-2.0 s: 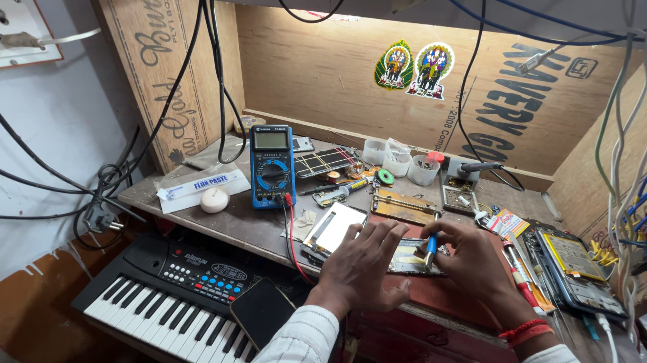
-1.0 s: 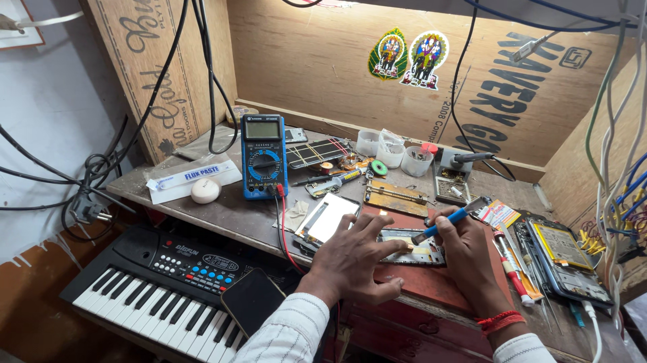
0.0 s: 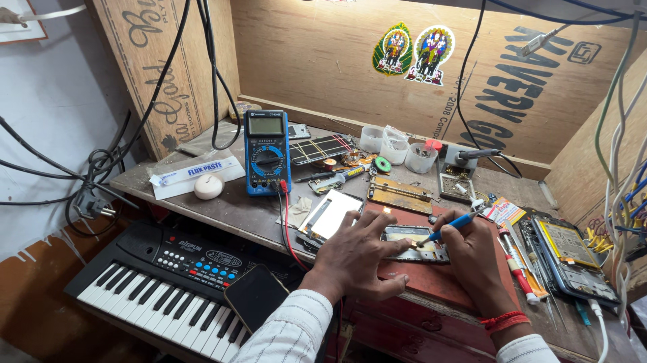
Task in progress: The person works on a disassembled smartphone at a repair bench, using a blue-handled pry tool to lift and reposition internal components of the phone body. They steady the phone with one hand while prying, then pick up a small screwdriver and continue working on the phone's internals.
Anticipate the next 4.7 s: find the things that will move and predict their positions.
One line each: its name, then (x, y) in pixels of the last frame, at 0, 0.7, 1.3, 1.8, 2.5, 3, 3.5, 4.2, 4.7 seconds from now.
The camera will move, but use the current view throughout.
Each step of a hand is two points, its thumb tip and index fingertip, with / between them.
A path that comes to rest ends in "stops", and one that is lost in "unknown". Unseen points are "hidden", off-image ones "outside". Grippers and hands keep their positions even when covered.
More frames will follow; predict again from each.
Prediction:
blue-handled pry tool: (452, 226) (441, 224) (439, 221) (440, 222) (440, 223) (441, 221) (442, 221) (462, 211) (454, 213)
left hand: (403, 283)/(406, 243) (393, 278)/(390, 242) (395, 278)/(396, 244) (396, 279)/(398, 248) (394, 282)/(396, 250) (397, 280)/(399, 249) (395, 279)/(396, 246) (396, 276)/(396, 231) (385, 274)/(382, 226)
right hand: (443, 228)/(436, 232) (432, 225)/(427, 231) (428, 221)/(422, 222) (428, 223)/(424, 224) (429, 225)/(424, 227) (427, 223)/(423, 224) (427, 221)/(423, 224) (453, 207)/(439, 208) (586, 215)/(568, 209)

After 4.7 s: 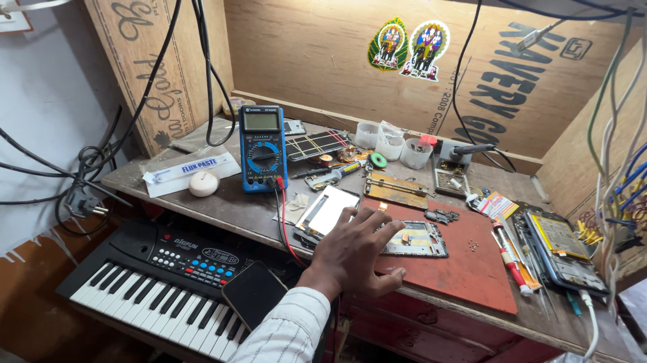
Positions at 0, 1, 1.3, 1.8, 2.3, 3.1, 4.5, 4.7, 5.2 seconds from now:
blue-handled pry tool: (467, 210) (451, 213) (450, 208) (448, 211) (442, 215) (436, 211) (446, 207) (439, 211) (435, 217)
left hand: (401, 274)/(396, 225) (403, 264)/(400, 223) (404, 258)/(398, 215) (405, 262)/(410, 225) (400, 263)/(406, 229) (395, 263)/(401, 229) stops
right hand: (607, 212)/(589, 205) (442, 215)/(436, 219) (440, 209)/(435, 211) (438, 208)/(434, 211) (430, 212)/(428, 215) (425, 216)/(416, 200) (449, 201)/(432, 193) (435, 204)/(423, 207) (419, 214)/(423, 218)

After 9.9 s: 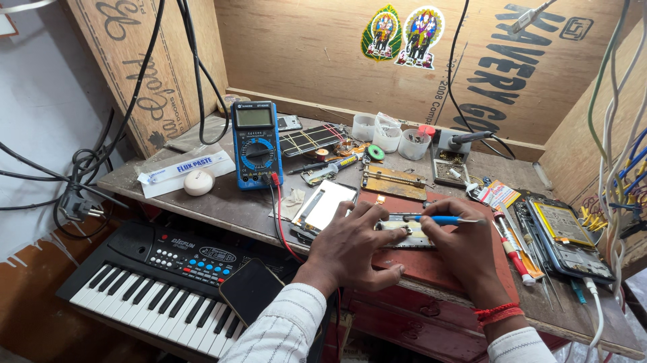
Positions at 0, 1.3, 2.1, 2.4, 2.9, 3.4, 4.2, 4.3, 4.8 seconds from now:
blue-handled pry tool: (443, 220) (440, 219) (475, 199) (473, 201) (444, 207) (420, 162) (460, 152) (461, 152) (473, 151)
small metal phone bracket: (407, 231) (407, 231) (407, 231) (407, 231) (409, 227) (392, 183) (400, 194) stops
left hand: (401, 274)/(404, 235) (404, 272)/(406, 233) (405, 269)/(404, 230) (404, 267)/(399, 210) (400, 252)/(384, 181) (399, 239)/(381, 196) (400, 236)/(384, 194) (400, 236)/(386, 179) (411, 233)/(406, 161)
right hand: (423, 219)/(427, 218) (421, 217)/(424, 213) (458, 189)/(458, 173) (451, 193)/(446, 190) (407, 226)/(426, 206) (397, 180)/(408, 162) (439, 147)/(443, 140) (444, 146)/(446, 134) (469, 138)/(450, 135)

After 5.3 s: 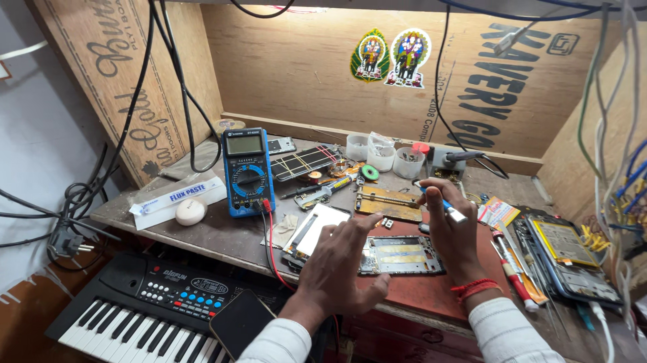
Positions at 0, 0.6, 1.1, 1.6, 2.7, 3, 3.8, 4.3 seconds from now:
blue-handled pry tool: (441, 202) (439, 207) (432, 208) (428, 202) (417, 216) (408, 225) (409, 222) (414, 224)
left hand: (383, 278)/(378, 212) (455, 332)/(432, 259) (389, 279)/(362, 232) (388, 279)/(366, 226) (392, 274)/(369, 228) (390, 273)/(365, 227) (392, 274)/(372, 248) (393, 273)/(376, 243)
right hand: (429, 188)/(423, 185) (427, 191)/(421, 192) (413, 205)/(412, 191) (414, 208)/(409, 215) (399, 228)/(397, 223) (393, 238)/(390, 231) (392, 232)/(390, 227) (396, 236)/(393, 231)

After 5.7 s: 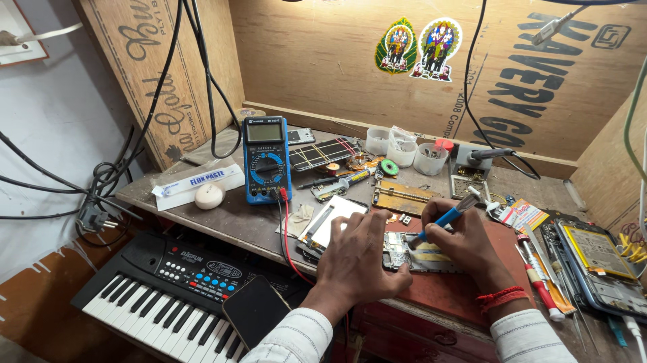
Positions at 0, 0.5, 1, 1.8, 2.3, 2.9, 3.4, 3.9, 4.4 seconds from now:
blue-handled pry tool: (445, 220) (434, 224) (441, 214) (430, 190) (424, 176) (400, 206) (400, 206) (409, 201) (411, 206)
left hand: (403, 271)/(385, 217) (403, 273)/(384, 215) (403, 272)/(385, 215) (406, 265)/(386, 211) (409, 265)/(376, 194) (406, 272)/(380, 199) (405, 270)/(384, 205) (406, 268)/(392, 217) (402, 266)/(393, 222)
right hand: (426, 229)/(427, 228) (415, 232)/(416, 231) (422, 220)/(420, 220) (534, 181)/(521, 173) (415, 175)/(417, 186) (390, 214)/(386, 216) (392, 219)/(385, 217) (394, 215)/(394, 219) (399, 222)/(396, 221)

